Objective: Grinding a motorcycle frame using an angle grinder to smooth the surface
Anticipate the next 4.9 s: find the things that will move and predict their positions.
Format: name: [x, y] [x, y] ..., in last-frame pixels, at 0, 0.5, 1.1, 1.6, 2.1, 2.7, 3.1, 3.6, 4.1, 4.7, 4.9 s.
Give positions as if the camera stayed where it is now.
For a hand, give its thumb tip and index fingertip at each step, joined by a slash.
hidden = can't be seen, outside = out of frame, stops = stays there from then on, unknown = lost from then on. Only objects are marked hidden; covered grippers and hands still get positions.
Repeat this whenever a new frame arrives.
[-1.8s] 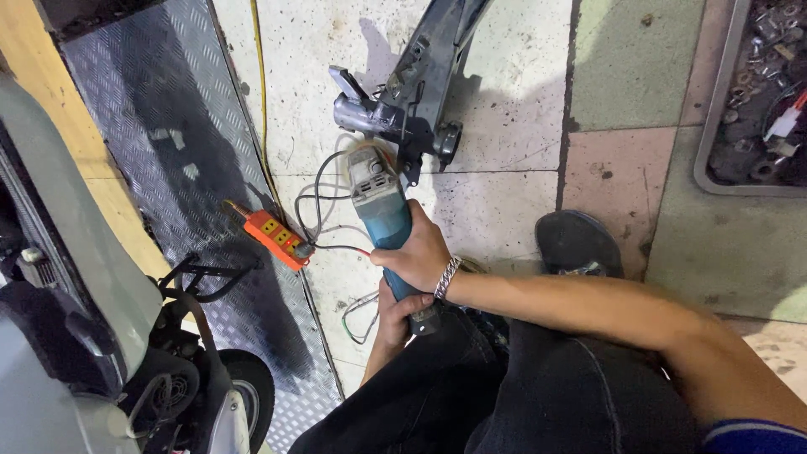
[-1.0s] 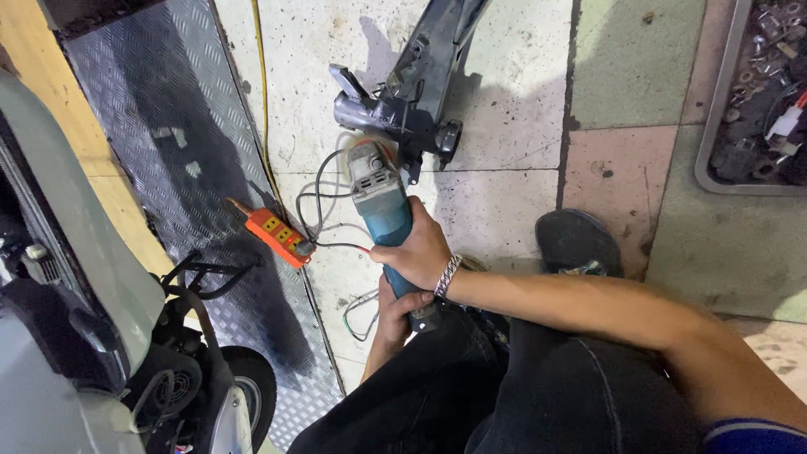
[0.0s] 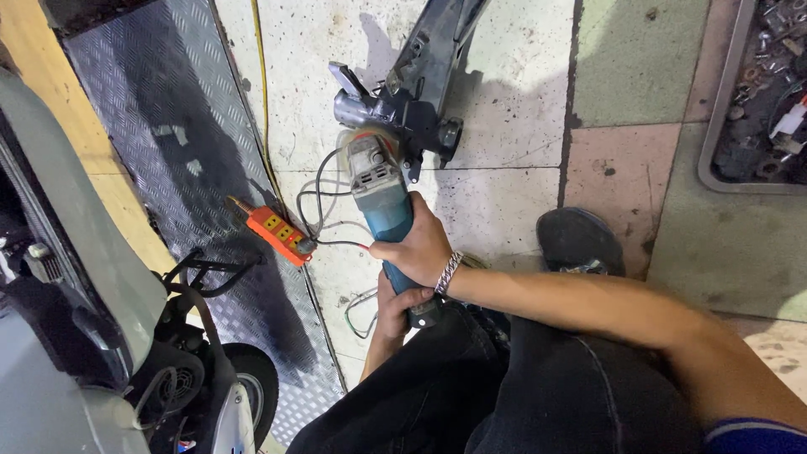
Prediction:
teal angle grinder with red wire brush: [387, 219] [380, 210] [373, 194] [372, 192] [353, 199] [342, 180] [376, 217] [395, 229] [418, 235] stops
left hand: [435, 291]/[423, 260] [427, 284]/[417, 254] [423, 271]/[410, 239] [419, 267]/[408, 235] [405, 270]/[395, 239] [389, 247]/[383, 224] [430, 284]/[420, 254] [447, 303]/[436, 263] [472, 307]/[463, 278] [462, 310]/[459, 279] [459, 306]/[454, 276]
right hand: [372, 249]/[393, 206] [359, 241]/[382, 197] [354, 220]/[377, 181] [346, 222]/[373, 177] [333, 228]/[359, 183] [317, 207]/[347, 166] [360, 246]/[382, 205] [373, 259]/[402, 218] [396, 261]/[419, 227] stops

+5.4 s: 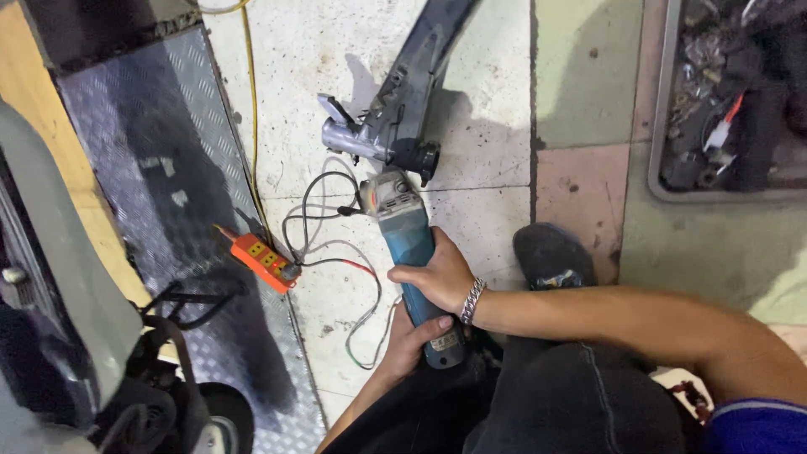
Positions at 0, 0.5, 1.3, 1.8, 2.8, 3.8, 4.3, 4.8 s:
teal angle grinder with red wire brush: [411, 253] [407, 247] [386, 234] [384, 234] [388, 236] [396, 240] stops
left hand: [452, 319]/[452, 296] [448, 312]/[439, 288] [426, 303]/[421, 274] [425, 301]/[422, 279] [425, 305]/[420, 279] [429, 310]/[425, 279] [428, 314]/[427, 291] [430, 316]/[428, 288]
right hand: [391, 274]/[409, 244] [380, 271]/[397, 240] [372, 262]/[380, 229] [371, 262]/[379, 231] [372, 262]/[384, 232] [378, 266]/[390, 233] stops

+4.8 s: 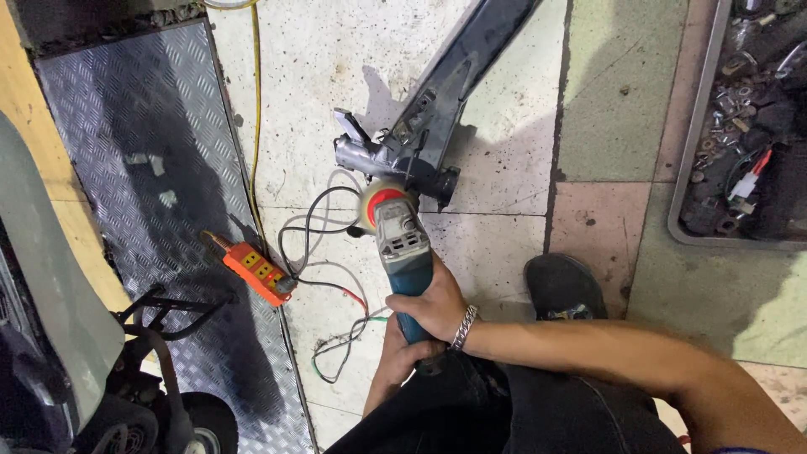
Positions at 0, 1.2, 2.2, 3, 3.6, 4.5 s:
teal angle grinder with red wire brush: [407, 267] [416, 279] [394, 266] [380, 245] [381, 238] [474, 277]
left hand: [439, 347]/[436, 316] [445, 358]/[435, 315] [434, 344]/[428, 310] [429, 330]/[415, 297] [427, 316]/[416, 283] [520, 371]/[511, 315]
right hand: [391, 299]/[403, 265] [394, 304]/[412, 269] [377, 296]/[391, 260] [351, 276]/[376, 240] [353, 266]/[378, 226] [461, 306]/[468, 258]

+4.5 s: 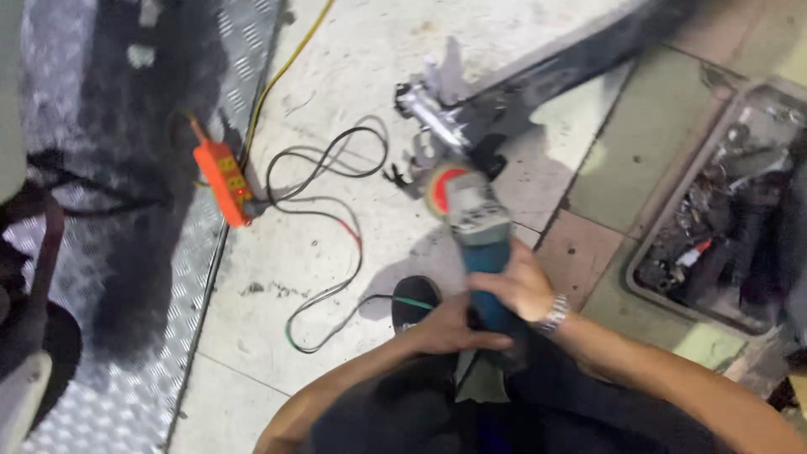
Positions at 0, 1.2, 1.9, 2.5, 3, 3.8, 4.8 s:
teal angle grinder with red wire brush: [485, 259] [475, 268] [462, 266] [464, 264] [485, 268] [534, 250] [536, 251]
left hand: [505, 349]/[502, 302] [457, 269]/[480, 262] [447, 261]/[474, 267] [447, 258]/[471, 263] [457, 262]/[490, 272] [503, 243]/[530, 239] [504, 243]/[521, 241]
right hand: [468, 279]/[481, 242] [472, 271]/[483, 265] [462, 273]/[472, 266] [468, 267]/[479, 265] [496, 280]/[507, 269] [544, 265]/[560, 254] [543, 265]/[563, 261]

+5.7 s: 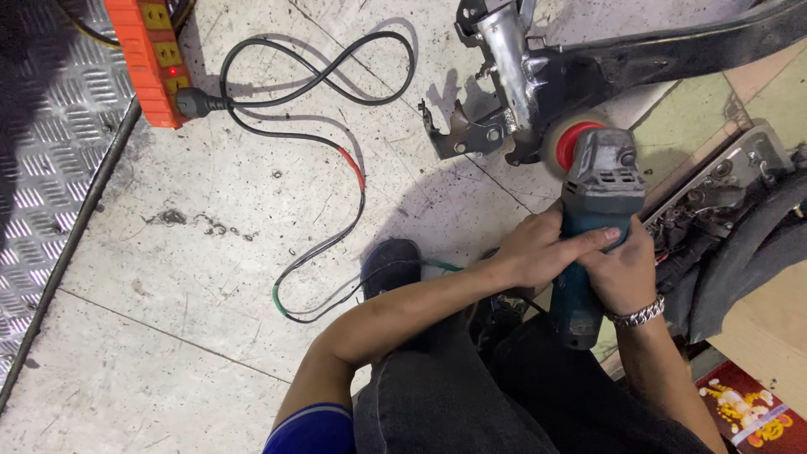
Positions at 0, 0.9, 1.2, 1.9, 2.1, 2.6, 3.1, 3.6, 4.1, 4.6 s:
teal angle grinder with red wire brush: [595, 224] [611, 212] [620, 203] [651, 179] [650, 178] [614, 212] [594, 219] [602, 216] [619, 203] [601, 228]
left hand: [619, 228]/[583, 221] [631, 216]/[611, 209] [640, 209]/[627, 199] [677, 184]/[663, 188] [676, 184]/[662, 189] [628, 219]/[617, 204] [608, 227]/[596, 210] [619, 225]/[610, 215] [638, 212]/[621, 199] [614, 233]/[605, 209]
right hand: [580, 227]/[592, 228] [590, 222]/[603, 202] [602, 214]/[616, 195] [635, 193]/[649, 170] [632, 191]/[644, 171] [591, 225]/[608, 201] [577, 233]/[588, 209] [585, 230]/[594, 207] [600, 216]/[609, 198] [585, 242]/[595, 210]

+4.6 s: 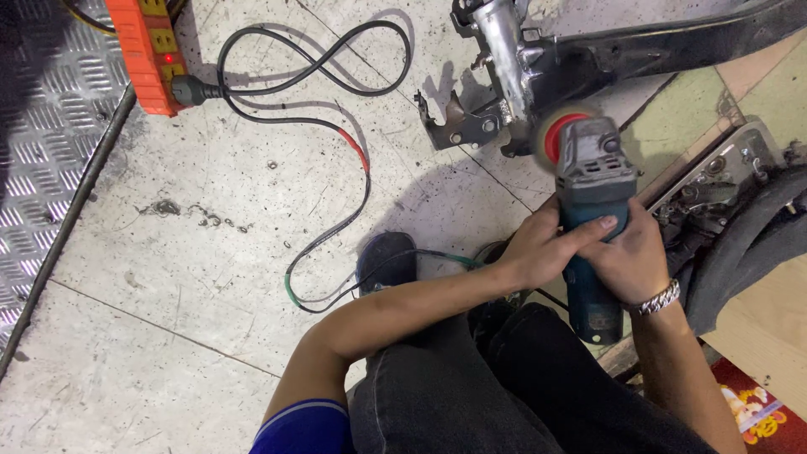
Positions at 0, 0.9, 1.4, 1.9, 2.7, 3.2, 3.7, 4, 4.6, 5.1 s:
teal angle grinder with red wire brush: [594, 219] [552, 226] [529, 207] [561, 183] [581, 238] [485, 222] [443, 205] [444, 200] [431, 208] [431, 213]
left hand: [606, 220]/[598, 200] [569, 223]/[549, 211] [544, 207]/[522, 196] [580, 203]/[535, 178] [546, 330]/[523, 270] [456, 289]/[451, 239] [412, 276]/[403, 246] [416, 265]/[405, 235] [410, 274]/[393, 243] [415, 280]/[405, 247]
right hand: [579, 234]/[589, 202] [550, 221]/[548, 220] [519, 203]/[527, 206] [563, 183]/[557, 186] [542, 257]/[556, 236] [475, 242]/[478, 209] [456, 235]/[457, 205] [466, 229]/[466, 200] [455, 237]/[450, 210] [438, 243]/[437, 209]

